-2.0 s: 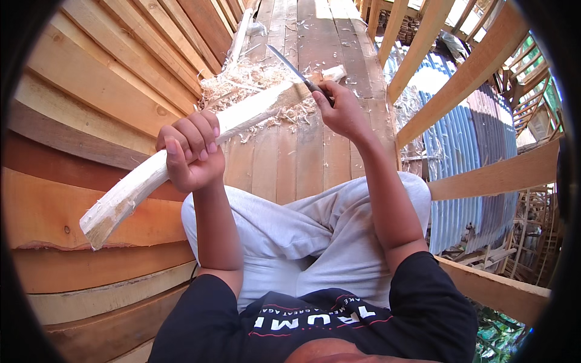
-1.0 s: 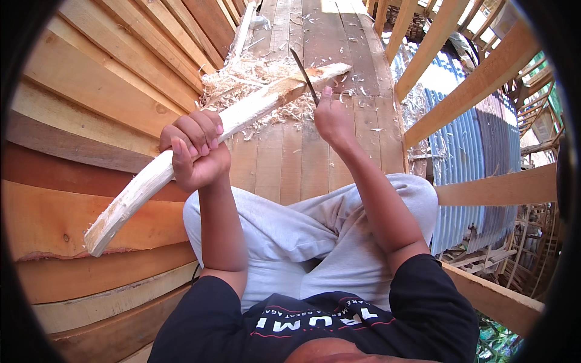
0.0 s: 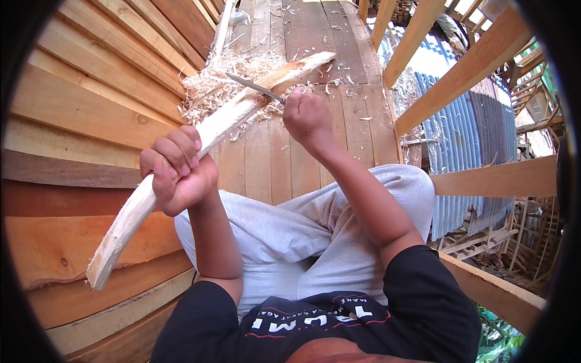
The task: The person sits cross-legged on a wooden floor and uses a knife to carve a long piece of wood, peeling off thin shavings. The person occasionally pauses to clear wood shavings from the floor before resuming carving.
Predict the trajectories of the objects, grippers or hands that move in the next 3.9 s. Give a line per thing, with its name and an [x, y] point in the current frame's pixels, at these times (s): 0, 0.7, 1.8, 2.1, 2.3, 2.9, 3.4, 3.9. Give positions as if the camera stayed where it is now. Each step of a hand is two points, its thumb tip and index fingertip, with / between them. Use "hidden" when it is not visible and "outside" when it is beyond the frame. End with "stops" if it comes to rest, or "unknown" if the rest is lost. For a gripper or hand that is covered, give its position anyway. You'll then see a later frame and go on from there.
long pale wooden stick: [211, 131] [223, 124] [227, 125] [226, 127] [218, 127] [230, 126] [219, 124] [222, 127]
carving knife with dark handle: [261, 90] [247, 88] [270, 81] [266, 81] [249, 88] [296, 68] [267, 79] [265, 80]
left hand: [156, 162]/[166, 173] [175, 153]/[180, 166] [177, 159]/[186, 172] [180, 157]/[187, 174] [169, 159]/[178, 171] [184, 160]/[193, 173] [169, 149]/[179, 164] [171, 155]/[180, 170]
right hand: [291, 91]/[291, 113] [283, 82]/[287, 106] [305, 84]/[307, 109] [297, 86]/[300, 110] [292, 89]/[295, 114] [321, 79]/[318, 101] [297, 80]/[298, 101] [295, 82]/[296, 103]

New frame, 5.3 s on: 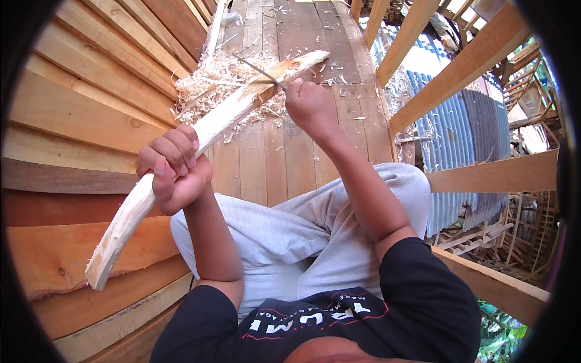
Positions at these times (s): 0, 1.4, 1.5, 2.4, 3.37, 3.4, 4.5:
long pale wooden stick: [209, 129] [203, 130] [203, 127] [200, 130] [192, 132] stops
carving knife with dark handle: [267, 75] [261, 83] [295, 71] [319, 68] [272, 66] [262, 68] [280, 70]
left hand: [161, 166]/[167, 174] [153, 167]/[161, 179] [154, 170]/[161, 178] [152, 170]/[161, 180] [136, 171]/[146, 181] [135, 171]/[145, 182] [133, 167]/[143, 178]
right hand: [297, 81]/[298, 101] [288, 85]/[289, 107] [310, 79]/[307, 99] [335, 81]/[335, 97] [292, 80]/[296, 96] [285, 82]/[291, 98] [301, 83]/[307, 88]

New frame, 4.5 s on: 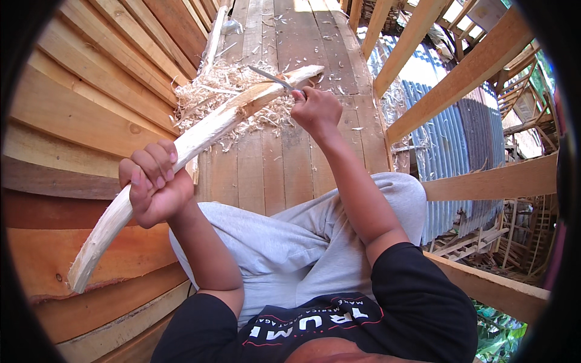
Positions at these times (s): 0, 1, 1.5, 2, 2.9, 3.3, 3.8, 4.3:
long pale wooden stick: [192, 142] [180, 156] [186, 154] [196, 162] [219, 147] [215, 148] [206, 144] [192, 139]
carving knife with dark handle: [278, 81] [290, 85] [272, 87] [255, 106] [280, 88] [262, 97] [264, 100] [276, 77]
left hand: [135, 176]/[145, 187] [112, 204]/[123, 211] [119, 189]/[133, 196] [138, 206]/[146, 210] [193, 189]/[184, 191] [190, 186]/[185, 192] [164, 168]/[170, 182] [154, 146]/[161, 152]
right hand: [298, 94]/[304, 99] [298, 97]/[297, 111] [285, 104]/[291, 125] [287, 114]/[289, 130] [301, 96]/[298, 121] [293, 104]/[295, 122] [291, 102]/[292, 120] [299, 85]/[299, 114]

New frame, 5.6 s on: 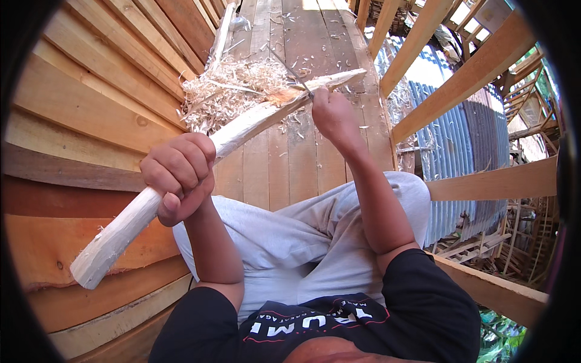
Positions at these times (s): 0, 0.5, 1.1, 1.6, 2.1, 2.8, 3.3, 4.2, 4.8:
long pale wooden stick: [225, 139] [222, 149] [202, 135] [205, 149] [214, 141] [227, 126] [224, 126] [236, 135] [225, 130]
carving knife with dark handle: [296, 77] [309, 77] [304, 77] [279, 84] [257, 99] [261, 93] [258, 92] [284, 84] [261, 95]
left hand: [176, 201]/[176, 195] [177, 223]/[172, 213] [144, 228]/[142, 179] [143, 193]/[158, 187] [157, 175]/[166, 183] [177, 153]/[181, 162] [176, 153]/[182, 161] [200, 175]/[198, 178] [181, 159]/[183, 164]
right hand: [323, 88]/[321, 108] [329, 83]/[332, 106] [326, 84]/[324, 104] [304, 92]/[303, 114] [287, 105]/[288, 126] [295, 102]/[296, 118] [294, 98]/[293, 117] [307, 95]/[309, 112] [295, 99]/[297, 116]

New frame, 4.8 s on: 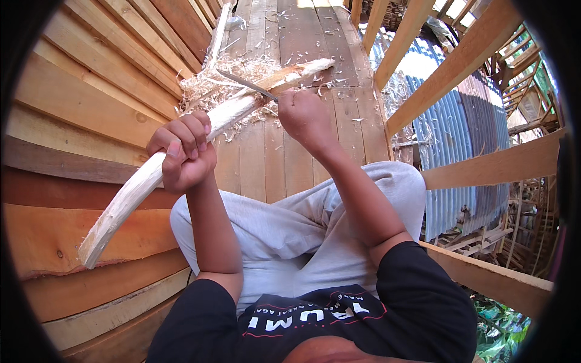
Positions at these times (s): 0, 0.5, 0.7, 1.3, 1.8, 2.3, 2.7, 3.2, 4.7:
long pale wooden stick: [218, 119] [212, 120] [218, 118] [221, 121] [224, 116] [228, 118] [214, 119] [206, 123] [203, 129]
carving knife with dark handle: [256, 88] [243, 86] [285, 71] [272, 76] [292, 71] [301, 74] [272, 81] [270, 90] [248, 97]
left hand: [176, 146]/[179, 152] [167, 148]/[172, 155] [173, 145]/[177, 152] [175, 149]/[180, 157] [172, 144]/[180, 155] [182, 152]/[184, 158] [165, 156]/[170, 161] [158, 161]/[162, 166] [166, 179]/[160, 180]
right hand: [288, 91]/[291, 108] [285, 91]/[288, 110] [311, 79]/[310, 98] [299, 87]/[299, 105] [312, 82]/[309, 98] [320, 81]/[316, 98] [309, 84]/[307, 101] [290, 95]/[289, 110] [279, 102]/[284, 118]

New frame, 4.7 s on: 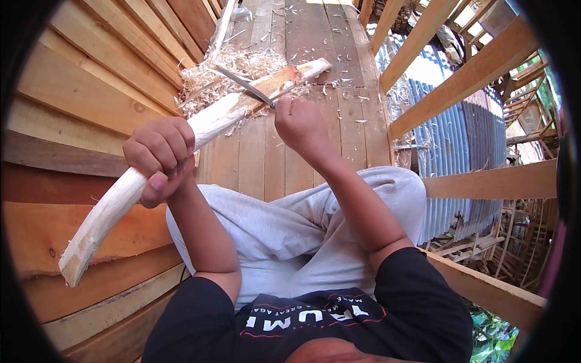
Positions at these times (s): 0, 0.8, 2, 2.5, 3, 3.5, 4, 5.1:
carving knife with dark handle: [252, 90] [267, 77] [260, 94] [251, 88] [247, 95] [251, 92] [264, 85] [244, 98]
left hand: [165, 177]/[158, 176] [162, 175]/[157, 172] [170, 178]/[162, 177] [171, 172]/[164, 171] [175, 179]/[165, 176] [170, 176]/[163, 175] [180, 175]/[169, 173] [171, 183]/[162, 178]
right hand: [285, 98]/[288, 114] [296, 85]/[296, 103] [284, 95]/[284, 114] [288, 89]/[290, 113] [290, 91]/[290, 109] [287, 94]/[290, 112] [295, 92]/[296, 109] [283, 101]/[285, 118]

